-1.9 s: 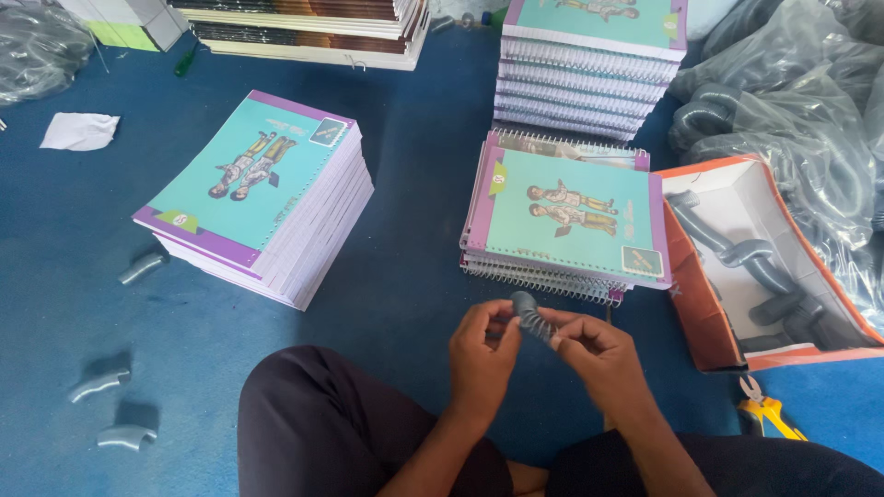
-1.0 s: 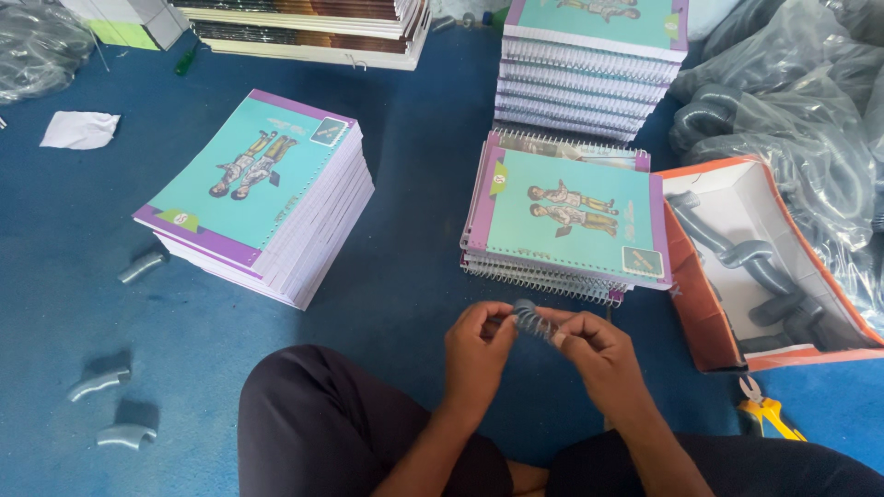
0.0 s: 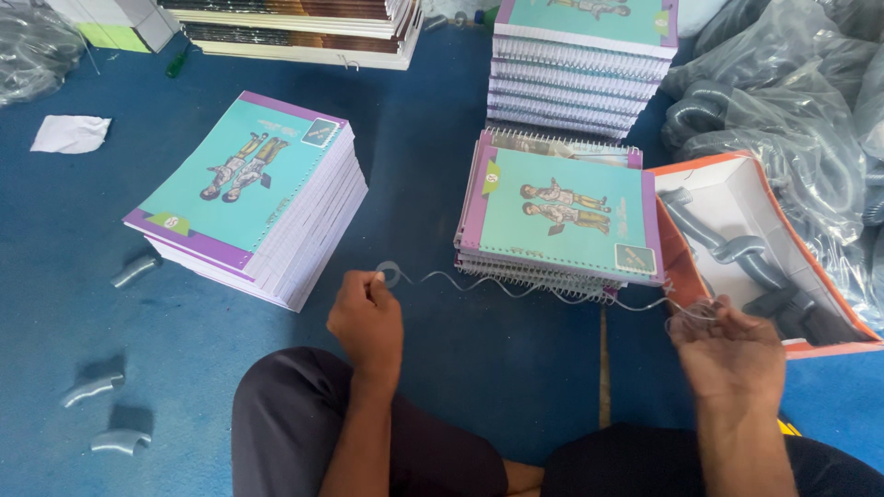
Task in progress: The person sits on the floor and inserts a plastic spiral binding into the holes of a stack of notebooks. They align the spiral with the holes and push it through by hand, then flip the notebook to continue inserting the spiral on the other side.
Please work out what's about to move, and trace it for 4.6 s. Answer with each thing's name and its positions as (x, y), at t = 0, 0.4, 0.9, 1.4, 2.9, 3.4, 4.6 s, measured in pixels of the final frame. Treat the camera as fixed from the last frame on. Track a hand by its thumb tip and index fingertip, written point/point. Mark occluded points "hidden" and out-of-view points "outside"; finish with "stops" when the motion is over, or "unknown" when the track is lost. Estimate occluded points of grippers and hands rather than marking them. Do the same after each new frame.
clear plastic spiral coil: (539, 290) (536, 290) (524, 316) (515, 316) (529, 311) (530, 314) (531, 297)
left hand: (377, 276)/(375, 278) (377, 274)/(375, 279) (482, 309)/(476, 311) (528, 334)/(518, 341) (519, 315)/(512, 310) (510, 317)/(514, 296) (448, 290)/(441, 287)
right hand: (736, 306)/(724, 298) (737, 313)/(732, 309) (562, 329)/(568, 333) (540, 328)/(535, 323) (543, 338)/(542, 340) (551, 333)/(547, 339) (618, 314)/(610, 312)

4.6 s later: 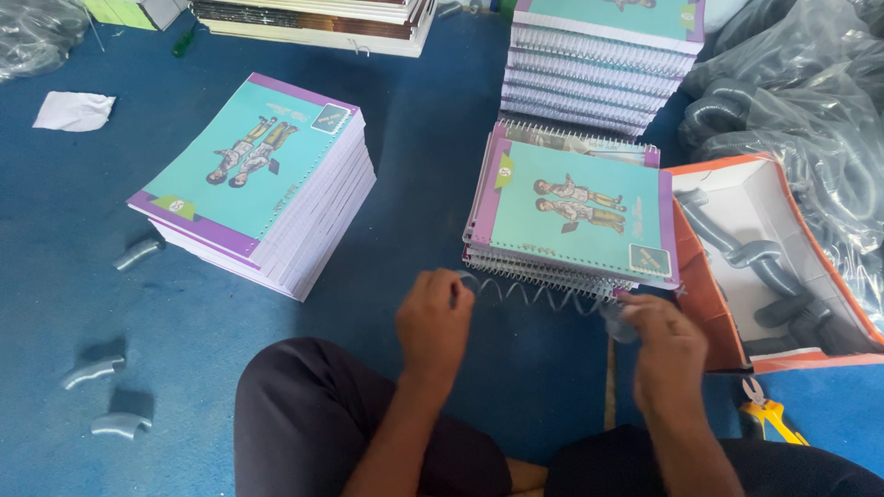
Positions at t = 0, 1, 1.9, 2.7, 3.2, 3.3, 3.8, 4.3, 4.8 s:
clear plastic spiral coil: (546, 295) (557, 292) (551, 326) (570, 334) (574, 333) (575, 326) (574, 290) (552, 277) (533, 290)
left hand: (461, 286)/(455, 283) (416, 275)/(410, 271) (523, 320)/(509, 296) (556, 340)/(546, 321) (545, 337)/(546, 327) (537, 333)/(538, 322) (440, 277)/(448, 255) (318, 241)/(323, 228) (243, 265)/(238, 260)
right hand: (633, 316)/(625, 314) (732, 314)/(719, 311) (579, 330)/(581, 306) (579, 323)/(567, 322) (582, 317)/(570, 324) (595, 314)/(581, 322) (684, 307)/(668, 308) (765, 301)/(751, 300) (813, 318)/(804, 318)

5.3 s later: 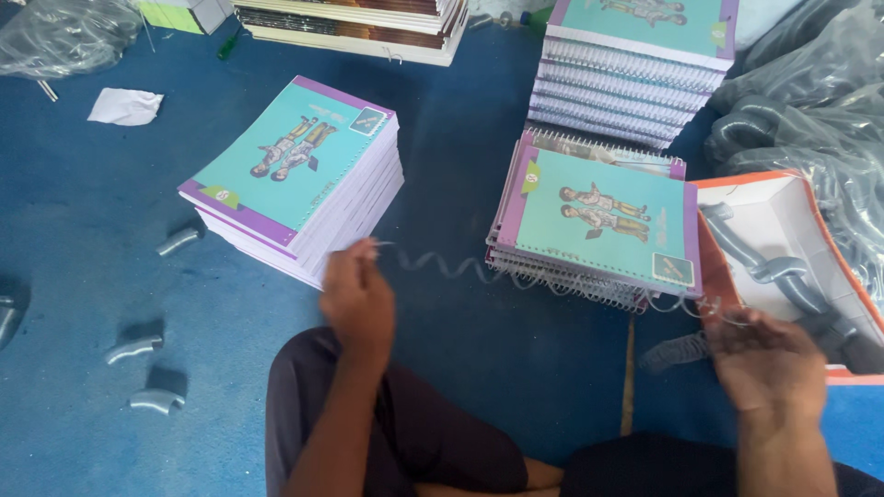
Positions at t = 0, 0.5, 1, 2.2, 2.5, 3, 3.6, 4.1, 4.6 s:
clear plastic spiral coil: (569, 286) (571, 305) (518, 329) (533, 322) (524, 312) (495, 279) (457, 254) stops
left hand: (364, 253)/(366, 245) (488, 295)/(492, 280) (532, 350)/(538, 306) (494, 333)/(505, 314) (492, 333)/(496, 303) (495, 301)/(493, 270) (474, 262)/(467, 244) (470, 259)/(466, 241) (467, 259)/(461, 237)
right hand: (772, 318)/(759, 317) (619, 313)/(607, 313) (541, 337)/(543, 331) (593, 303)/(581, 305) (572, 297)/(568, 291) (499, 286)/(496, 279) (539, 231)/(558, 201) (540, 237)/(560, 209) (541, 237)/(562, 211)

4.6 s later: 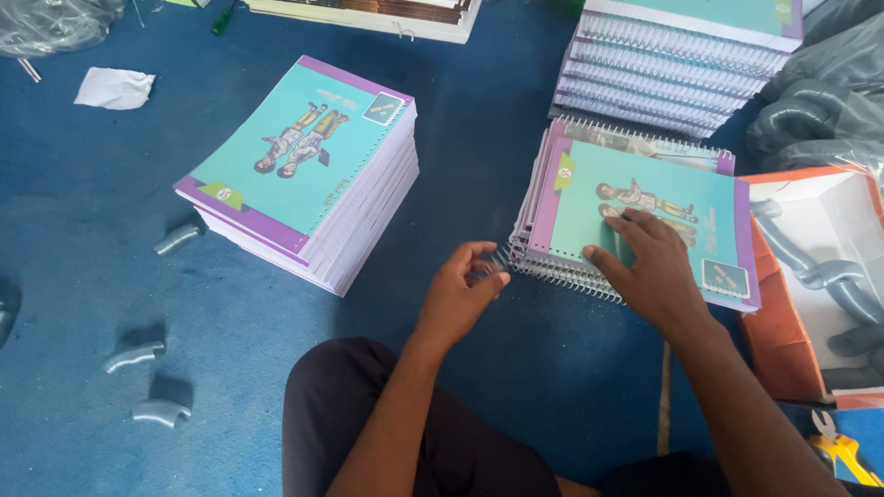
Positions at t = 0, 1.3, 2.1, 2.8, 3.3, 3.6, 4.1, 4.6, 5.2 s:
clear plastic spiral coil: (490, 264) (499, 247) (509, 256) (493, 275) stops
left hand: (505, 277)/(496, 249) (501, 259)/(508, 238) (510, 256)/(521, 243) (513, 239)/(532, 243) (516, 232)/(522, 248) (518, 234)/(523, 251) (515, 232)/(525, 248) (517, 231)/(525, 247) (523, 228)/(529, 246)
right hand: (588, 251)/(611, 220) (537, 257)/(527, 256) (529, 256)/(519, 260) (534, 255)/(526, 258) (535, 250)/(523, 254) (533, 249)/(523, 253) (532, 250)/(522, 251) (536, 243)/(522, 259) (537, 239)/(519, 253)

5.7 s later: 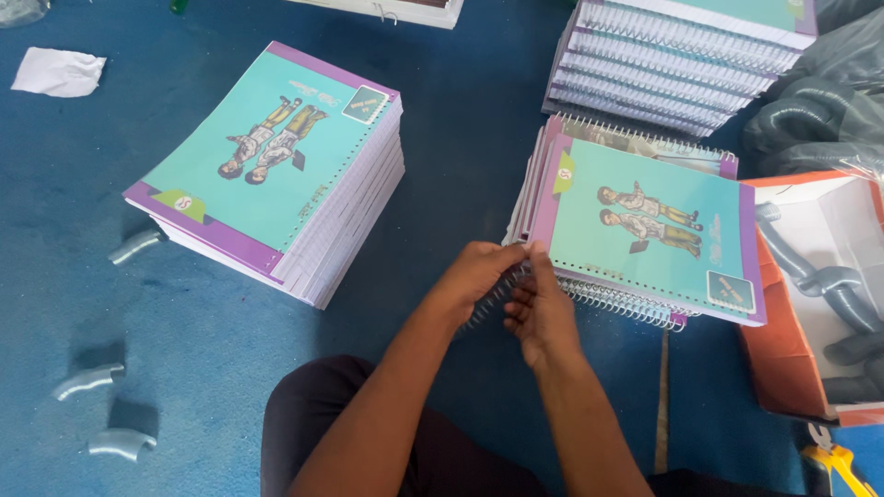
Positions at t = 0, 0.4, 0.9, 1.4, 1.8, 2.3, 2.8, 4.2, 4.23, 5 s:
clear plastic spiral coil: (492, 297) (492, 294) (488, 300) (483, 302) (470, 296) (477, 271) (502, 259) (509, 250) (509, 250) hidden
left hand: (523, 243)/(530, 267) (524, 244)/(528, 263) (523, 240)/(530, 264) (524, 246)/(534, 265) (523, 262)/(517, 240) (518, 262)/(513, 234) (518, 256)/(518, 247) (516, 252)/(518, 241) (516, 252)/(518, 240) (527, 240)/(525, 258)
right hand: (542, 248)/(517, 282) (539, 264)/(523, 271) (538, 255)/(525, 280) (539, 244)/(526, 265) (548, 255)/(527, 265) (533, 263)/(524, 270) (536, 262)/(528, 272) (549, 258)/(528, 262) (547, 257)/(528, 262) (540, 251)/(518, 261)

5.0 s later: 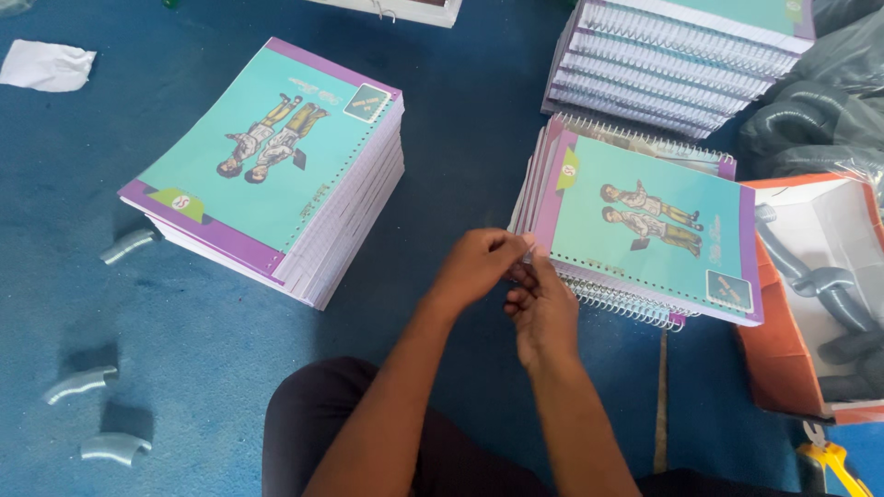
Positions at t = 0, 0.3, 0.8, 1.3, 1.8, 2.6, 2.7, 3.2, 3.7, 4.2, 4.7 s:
clear plastic spiral coil: hidden hidden (440, 292) (439, 292) (440, 282) (483, 278) stops
left hand: (529, 240)/(526, 258) (538, 239)/(536, 259) (536, 239)/(539, 260) (538, 235)/(539, 259) (530, 220)/(513, 219) (633, 284)/(612, 278) (638, 282)/(605, 277) (644, 265)/(612, 265) (650, 261)/(631, 259) (564, 204)/(557, 193) (575, 206)/(551, 183)
right hand: (541, 251)/(519, 261) (553, 253)/(522, 260) (553, 252)/(520, 259) (549, 253)/(520, 260) (581, 257)/(544, 289) (610, 161)/(629, 119) (608, 166)/(631, 118) (607, 174)/(625, 137) (604, 174)/(622, 144) (732, 190)/(765, 207) (738, 207)/(754, 232)

